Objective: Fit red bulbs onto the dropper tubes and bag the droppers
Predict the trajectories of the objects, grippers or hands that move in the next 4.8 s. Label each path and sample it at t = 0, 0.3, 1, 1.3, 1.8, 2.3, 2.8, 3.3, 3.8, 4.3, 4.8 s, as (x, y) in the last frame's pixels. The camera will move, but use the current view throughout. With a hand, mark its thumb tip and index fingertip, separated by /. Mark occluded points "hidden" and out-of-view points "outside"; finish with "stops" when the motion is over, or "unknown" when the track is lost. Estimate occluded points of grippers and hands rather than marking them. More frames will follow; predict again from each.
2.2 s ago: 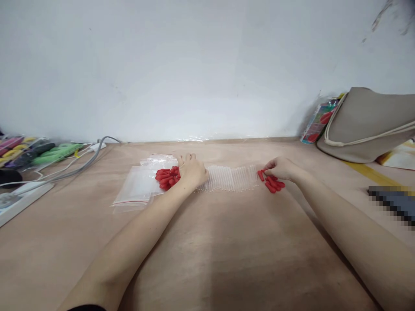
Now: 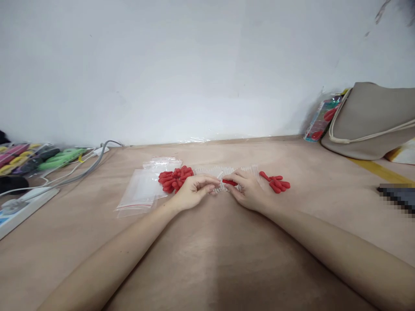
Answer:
red rubber bulb: (230, 182) (234, 178) (233, 186) (234, 190) (234, 191) (234, 196) (239, 187) (236, 191) (237, 182) (251, 149) (239, 163)
clear dropper tube: (215, 182) (218, 179) (218, 187) (220, 191) (221, 190) (221, 195) (223, 188) (222, 192) (223, 185) (245, 169) (242, 177)
left hand: (216, 185)/(220, 183) (212, 185)/(220, 176) (214, 187)/(215, 187) (215, 191)/(217, 191) (217, 191)/(217, 192) (217, 196)/(216, 197) (216, 192)/(219, 188) (216, 194)/(219, 192) (218, 189)/(220, 189) (215, 186)/(215, 176) (217, 191)/(219, 191)
right hand: (229, 184)/(223, 180) (231, 180)/(225, 176) (228, 186)/(223, 186) (228, 190)/(223, 191) (229, 192)/(227, 191) (228, 197)/(226, 197) (230, 191)/(230, 190) (227, 194)/(228, 195) (226, 188)/(226, 187) (242, 154)/(243, 155) (236, 166)/(241, 166)

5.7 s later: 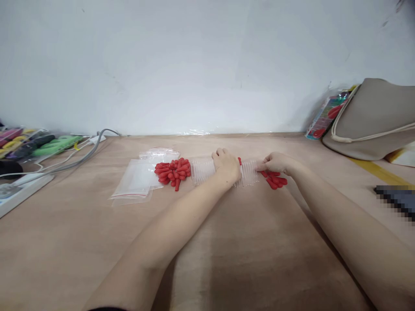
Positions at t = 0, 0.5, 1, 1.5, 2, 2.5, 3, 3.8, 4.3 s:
red rubber bulb: (264, 173) (257, 158) (226, 171) (225, 179) (227, 185) (225, 190) (226, 185) (244, 152) (243, 157)
clear dropper tube: (231, 175) (227, 155) (209, 178) (210, 179) (214, 184) (213, 189) (213, 185) (242, 170) (242, 173)
left hand: (236, 168)/(229, 164) (228, 160)/(224, 165) (204, 182)/(209, 181) (205, 184)/(212, 181) (202, 189)/(215, 186) (202, 191)/(215, 189) (208, 190)/(216, 186) (212, 192)/(216, 189) (212, 193)/(216, 191)
right hand: (252, 170)/(266, 171) (250, 153)/(252, 153) (226, 176)/(225, 168) (223, 182)/(220, 181) (223, 189)/(220, 189) (220, 194)/(218, 193) (219, 189)/(217, 188) (239, 158)/(240, 158) (235, 159)/(241, 154)

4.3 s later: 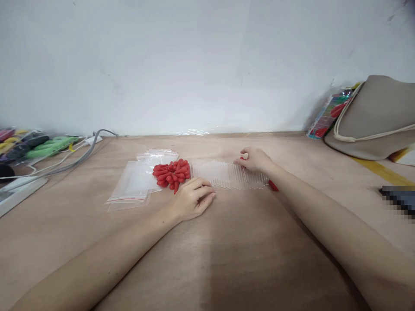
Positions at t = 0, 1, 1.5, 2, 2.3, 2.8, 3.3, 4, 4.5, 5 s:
red rubber bulb: hidden (275, 174) (272, 173) (271, 167) (241, 158) (227, 182) (228, 186) (228, 189) (228, 186) (226, 188)
clear dropper tube: hidden hidden (242, 175) (237, 156) (213, 172) (213, 183) (214, 186) stops
left hand: (212, 195)/(216, 194) (248, 176)/(240, 172) (250, 172)/(242, 173) (240, 156)/(229, 164) (207, 178)/(208, 176) (204, 185)/(209, 182) (203, 188)/(212, 185) (204, 190)/(213, 188) (210, 187)/(212, 182) (213, 189)/(216, 186)
right hand: (236, 159)/(241, 154) (276, 178)/(277, 178) (274, 176)/(273, 174) (272, 173)/(272, 171) (241, 163)/(242, 160) (226, 185)/(220, 183) (224, 189)/(219, 187) (224, 192)/(222, 193) (224, 188)/(224, 185) (223, 190)/(220, 191)

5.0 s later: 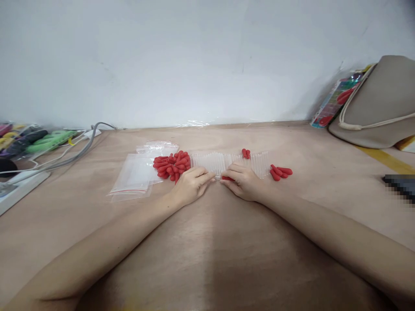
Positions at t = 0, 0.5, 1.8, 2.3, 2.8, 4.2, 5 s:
red rubber bulb: (226, 178) (227, 168) (243, 150) stops
clear dropper tube: (215, 178) (214, 171) (242, 166) stops
red rubber bulb: (274, 168) (274, 168) (274, 168) (274, 168) (274, 169) (231, 156) (225, 167)
clear dropper tube: hidden hidden hidden hidden (226, 170) (206, 165) (213, 168)
left hand: (214, 180)/(216, 177) (213, 177)/(215, 169) (240, 177)/(241, 168) (244, 164)/(241, 160) (228, 161)/(219, 158) (200, 168)/(203, 169) (207, 171)/(210, 172)
right hand: (223, 180)/(221, 182) (222, 173)/(222, 166) (235, 151)/(244, 142) (267, 166)/(277, 164) (268, 168)/(280, 166) (229, 159)/(230, 158) (225, 171)/(220, 169)

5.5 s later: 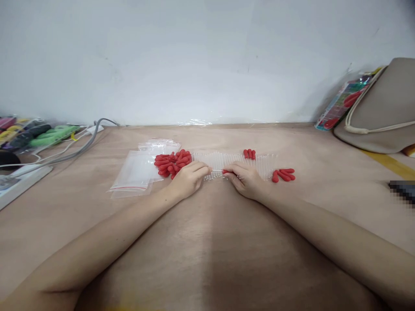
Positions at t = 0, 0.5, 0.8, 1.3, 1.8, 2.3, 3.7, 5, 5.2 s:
red rubber bulb: (227, 172) (228, 173) (232, 171) (231, 171) (229, 175) (226, 174) (225, 176) (238, 150) (255, 137)
clear dropper tube: (215, 172) (216, 173) (216, 169) (217, 172) (217, 175) (217, 174) (215, 175) (222, 158) (247, 148)
left hand: (203, 172)/(211, 176) (205, 174)/(213, 176) (207, 173)/(213, 172) (207, 176)/(215, 176) (212, 178)/(216, 179) (210, 176)/(216, 175) (213, 178)/(218, 175) (219, 176)/(218, 158) (218, 174)/(218, 163)
right hand: (227, 174)/(221, 175) (225, 176)/(221, 176) (225, 173)/(224, 172) (226, 174)/(225, 174) (225, 179)/(224, 179) (225, 178)/(221, 173) (220, 179)/(219, 178) (236, 149)/(235, 145) (249, 133)/(252, 137)

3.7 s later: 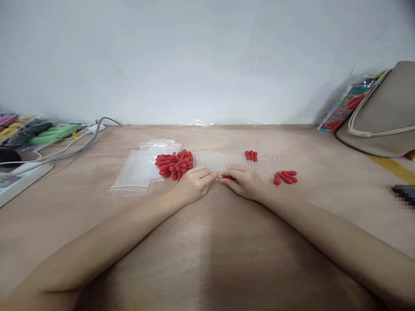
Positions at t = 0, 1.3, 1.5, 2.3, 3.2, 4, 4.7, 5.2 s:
red rubber bulb: (228, 177) (241, 151) (258, 138) (249, 149) stops
clear dropper tube: (217, 176) (224, 159) (250, 149) (249, 166) stops
red rubber bulb: (278, 178) (278, 178) (278, 178) (278, 178) (279, 178) (276, 169) (254, 156) (238, 173)
clear dropper tube: hidden hidden hidden hidden (245, 172) (249, 196) (236, 191) (219, 172)
left hand: (215, 179)/(220, 176) (221, 177)/(220, 159) (220, 175)/(220, 164) (223, 178)/(222, 174) (258, 188)/(246, 154) (257, 223)/(253, 180) (236, 195)/(228, 195) (215, 173)/(213, 172)
right hand: (222, 180)/(221, 179) (238, 150)/(237, 146) (251, 134)/(255, 138) (241, 157)/(248, 155) (279, 187)/(276, 173) (278, 172)/(275, 171) (247, 166)/(247, 150) (235, 175)/(228, 168)

